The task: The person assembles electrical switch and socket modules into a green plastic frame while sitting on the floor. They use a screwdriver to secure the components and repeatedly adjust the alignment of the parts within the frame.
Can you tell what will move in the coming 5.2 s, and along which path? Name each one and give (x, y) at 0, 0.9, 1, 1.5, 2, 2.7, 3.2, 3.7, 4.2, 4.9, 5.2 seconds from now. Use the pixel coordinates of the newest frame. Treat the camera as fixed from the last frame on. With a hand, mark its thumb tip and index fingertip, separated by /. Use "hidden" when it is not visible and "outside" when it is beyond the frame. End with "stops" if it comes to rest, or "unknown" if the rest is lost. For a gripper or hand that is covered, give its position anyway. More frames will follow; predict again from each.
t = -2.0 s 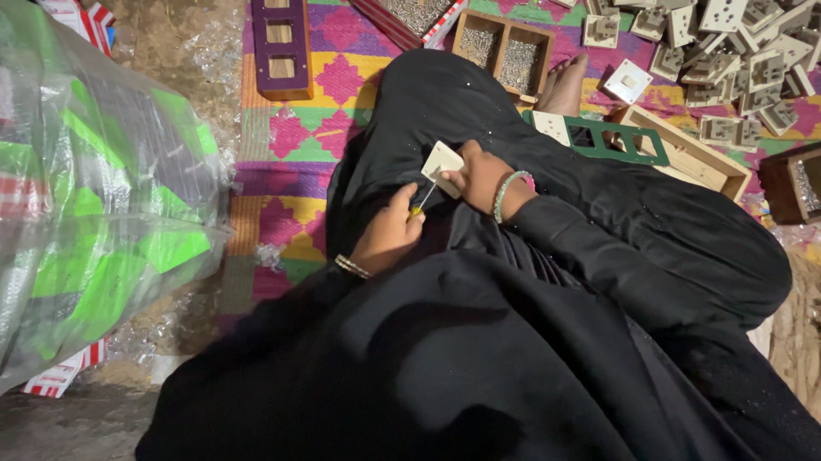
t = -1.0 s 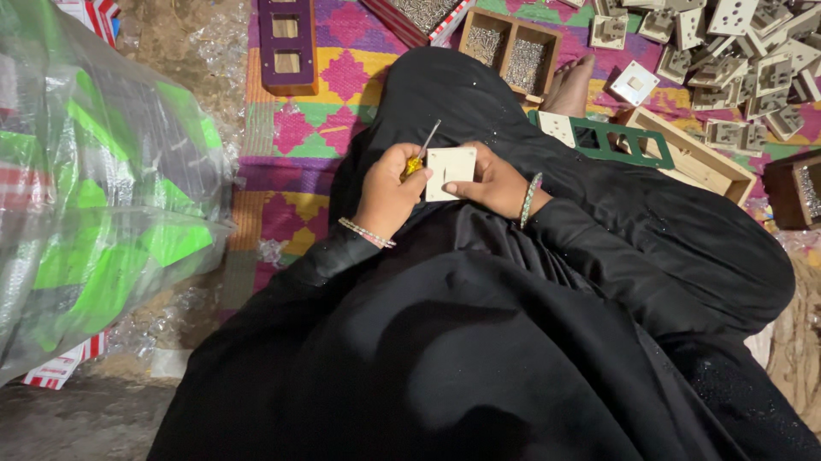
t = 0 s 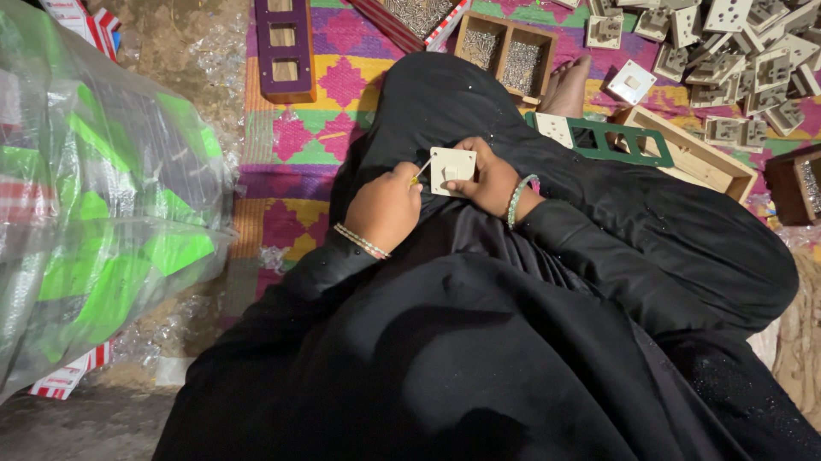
yellow-handled screwdriver: (418, 175) (433, 171) (402, 150) hidden hidden hidden hidden hidden (427, 89) stops
white switch module: (452, 172) (512, 142) (531, 143) (602, 165) (616, 173) (582, 183) (588, 151) (585, 162) (563, 139) (532, 136) (534, 143)
green plastic frame: (602, 141) (602, 141) (602, 141) (602, 141) (602, 141) (602, 141) (602, 141) (602, 141) (602, 141) (593, 161) (583, 166)
white socket module: (553, 129) (553, 129) (553, 129) (553, 129) (553, 129) (553, 129) (553, 129) (553, 129) (553, 129) (545, 156) (537, 161)
left hand: (419, 185)/(411, 176) (426, 185)/(422, 162) (397, 162)/(392, 146) (343, 135)/(340, 136) (370, 68)/(363, 60) (578, 166)/(582, 161) (573, 139)/(567, 142) (573, 157)/(571, 155) (549, 142)/(546, 135) (520, 139)/(517, 138) (522, 144)/(519, 142)
right hand: (448, 185)/(458, 153) (505, 153)/(526, 130) (528, 149)/(548, 127) (598, 172)/(616, 153) (618, 183)/(628, 166) (602, 179)/(589, 170) (617, 170)/(609, 155) (600, 178)/(599, 163) (560, 209)/(555, 201) (607, 190)/(616, 151) (595, 200)/(592, 151)

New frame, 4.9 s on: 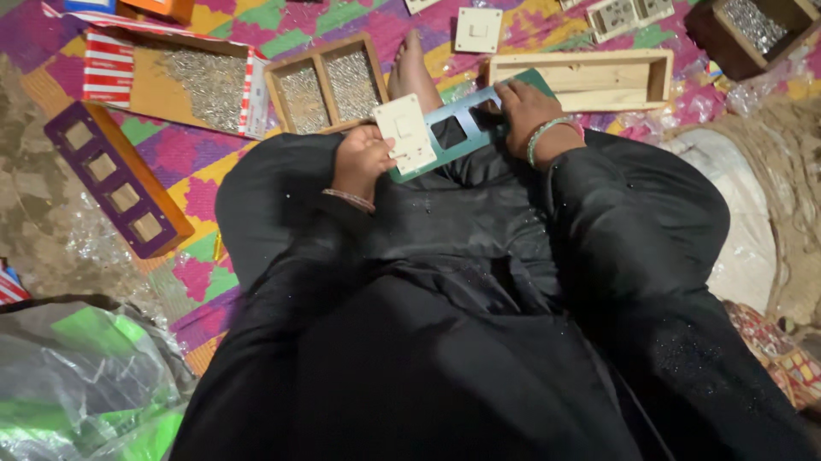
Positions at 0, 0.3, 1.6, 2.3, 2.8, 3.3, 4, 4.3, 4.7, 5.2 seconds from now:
white switch module: (402, 125) (408, 130) (431, 156) (434, 153) (451, 150) (449, 152) (442, 136) (448, 140) (450, 151) (419, 160)
white switch module: (478, 29) (478, 29) (478, 29) (478, 29) (478, 29) (462, 49) (434, 46) (426, 116) (424, 169) (463, 176)
green plastic frame: (470, 125) (468, 128) (471, 152) (479, 137) (512, 134) (507, 137) (498, 132) (494, 148) (483, 174) (457, 181)
white socket module: (416, 158) (415, 158) (389, 149) (384, 139) (413, 137) (440, 136) (423, 128) (411, 156) (390, 161) (373, 177)
left hand: (390, 140)/(389, 136) (396, 143)/(393, 139) (416, 161)/(415, 154) (438, 186)/(436, 118) (459, 165)/(454, 118) (440, 61)/(435, 27) (404, 61)/(400, 41) (391, 127)/(389, 105) (399, 180)/(395, 164) (445, 186)/(439, 176)
right hand: (511, 134)/(497, 84) (509, 145)/(477, 90) (493, 173)/(469, 120) (492, 179)/(473, 110) (496, 176)/(476, 114) (495, 175)/(474, 118) (485, 175)/(473, 112) (484, 182)/(483, 109) (479, 201)/(494, 113) (462, 206)/(474, 126)

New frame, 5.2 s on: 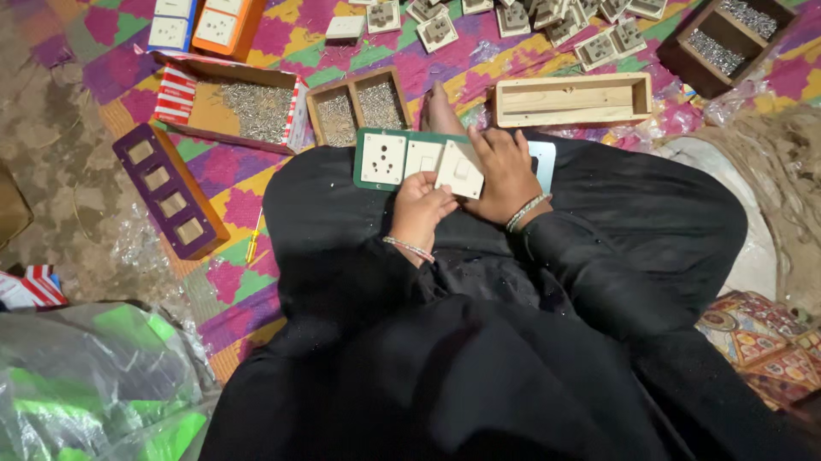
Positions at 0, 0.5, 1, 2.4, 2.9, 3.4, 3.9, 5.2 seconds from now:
white switch module: (422, 158) (430, 169) (430, 169) (423, 157) (425, 158) (428, 163) (431, 164) (471, 104)
white switch module: (460, 170) (465, 169) (469, 161) (456, 153) (459, 154) (457, 158) (458, 160) (505, 125)
green plastic frame: (454, 165) (452, 167) (449, 162) (442, 153) (444, 154) (443, 158) (445, 159) (491, 112)
white socket module: (382, 159) (375, 162) (372, 161) (365, 155) (367, 156) (369, 157) (371, 156) (433, 78)
red-and-white striped cardboard box of screws: (231, 102) (231, 102) (231, 102) (231, 102) (231, 102) (231, 102) (231, 102) (191, 123)
left hand: (445, 185)/(440, 178) (443, 208)/(442, 136) (438, 196)/(434, 133) (426, 180)/(429, 131) (429, 184)/(429, 133) (429, 191)/(432, 137) (431, 193)/(435, 137) (260, 171)/(252, 168)
right hand: (460, 201)/(470, 127) (467, 201)/(459, 134) (469, 194)/(472, 133) (474, 192)/(478, 118) (475, 189)/(477, 114) (463, 190)/(456, 132) (465, 194)/(452, 130) (489, 151)/(523, 91)

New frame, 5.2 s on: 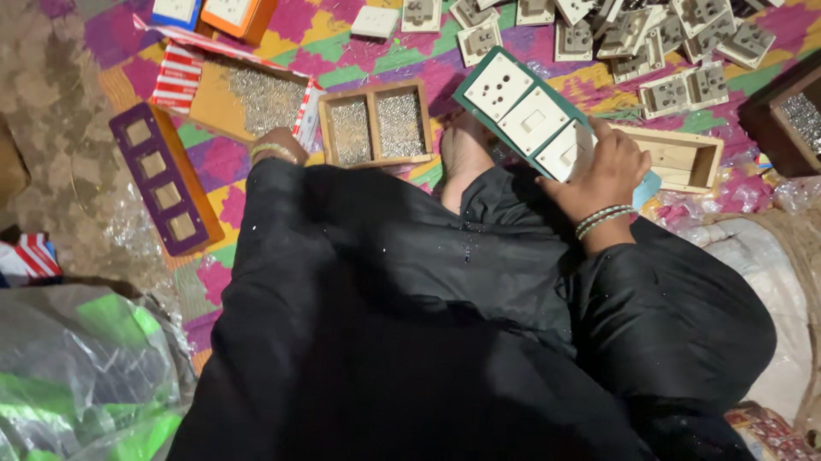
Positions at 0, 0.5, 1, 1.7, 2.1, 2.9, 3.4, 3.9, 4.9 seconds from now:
white switch module: (534, 122) (531, 121) (531, 124) (521, 128) (511, 137) (487, 170) (479, 173) (475, 179) (467, 183)
white switch module: (568, 152) (566, 151) (566, 153) (559, 153) (550, 159) (531, 179) (527, 181) (523, 185) (512, 189)
green plastic frame: (554, 134) (553, 135) (554, 139) (549, 144) (542, 148) (520, 172) (514, 171) (509, 177) (499, 178)
white socket module: (498, 87) (495, 89) (496, 95) (483, 100) (472, 113) (451, 162) hidden hidden (431, 187)
red-and-white striped cardboard box of screws: (236, 96) (257, 91) (352, 130) (420, 115) stops
left hand: (298, 151)/(291, 146) (319, 126)/(304, 125) (409, 175)/(398, 170) (369, 147)/(370, 121) (372, 132)/(373, 134) (447, 143)/(450, 134) (456, 151)/(457, 152) (454, 156)/(451, 156) (444, 161)/(443, 155)
right hand: (543, 175)/(596, 118) (541, 177)/(592, 120) (544, 179)/(590, 121) (540, 183)/(583, 121) (536, 192)/(570, 125) (528, 203)/(534, 144) (526, 203)/(525, 149) (530, 209)/(522, 153) (520, 210)/(511, 158)

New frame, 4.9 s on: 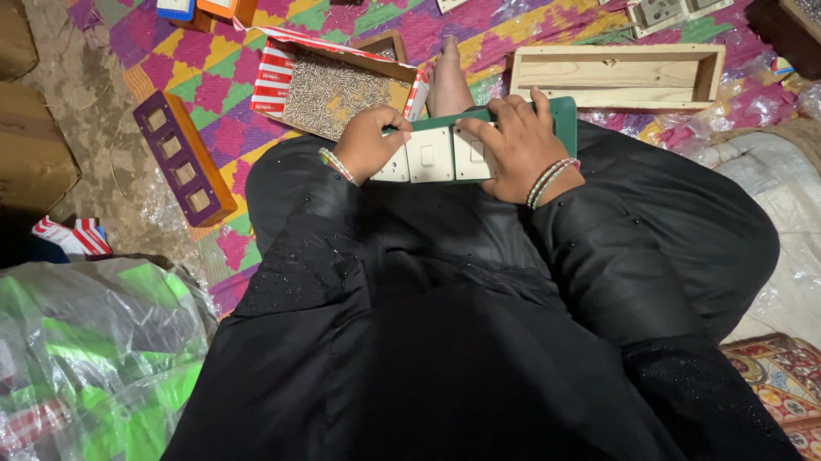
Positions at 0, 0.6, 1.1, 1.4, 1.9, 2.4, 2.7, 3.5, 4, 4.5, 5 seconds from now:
white switch module: (430, 155) (431, 156) (431, 161) (436, 162) (435, 164) (434, 165) (434, 165) stops
white switch module: (472, 154) (474, 154) (474, 159) (475, 160) (475, 162) (474, 164) (474, 165) stops
green plastic frame: (462, 145) (463, 147) (462, 150) (466, 151) (466, 153) (465, 154) (465, 155) (466, 159) stops
left hand: (407, 137)/(406, 131) (411, 145)/(410, 135) (416, 144)/(416, 137) (420, 148)/(412, 141) (421, 148)/(412, 142) (414, 147)/(412, 142) (414, 150)/(414, 142) (417, 148)/(418, 144) (420, 147)/(416, 142) (418, 146)/(417, 142) (422, 152)/(422, 144)
right hand: (486, 175)/(464, 123) (484, 175)/(461, 122) (484, 175)/(462, 129) (491, 182)/(451, 146) stops

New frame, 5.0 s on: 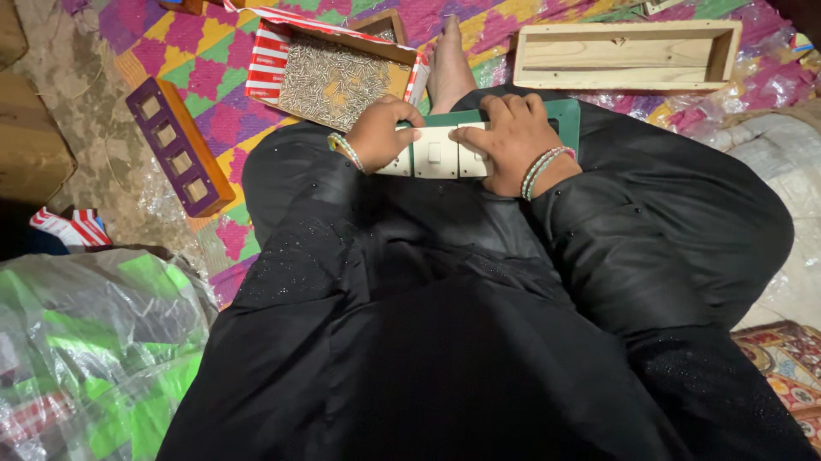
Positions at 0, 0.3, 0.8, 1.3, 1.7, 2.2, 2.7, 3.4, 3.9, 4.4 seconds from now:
left hand: (417, 135)/(417, 126) (416, 135)/(414, 127) (408, 132)/(413, 126) (412, 135)/(414, 128) (413, 128)/(411, 125) (410, 131)/(406, 127) (408, 135)/(406, 130) (410, 132)/(406, 132) (383, 130)/(387, 125) (386, 141)/(389, 134)

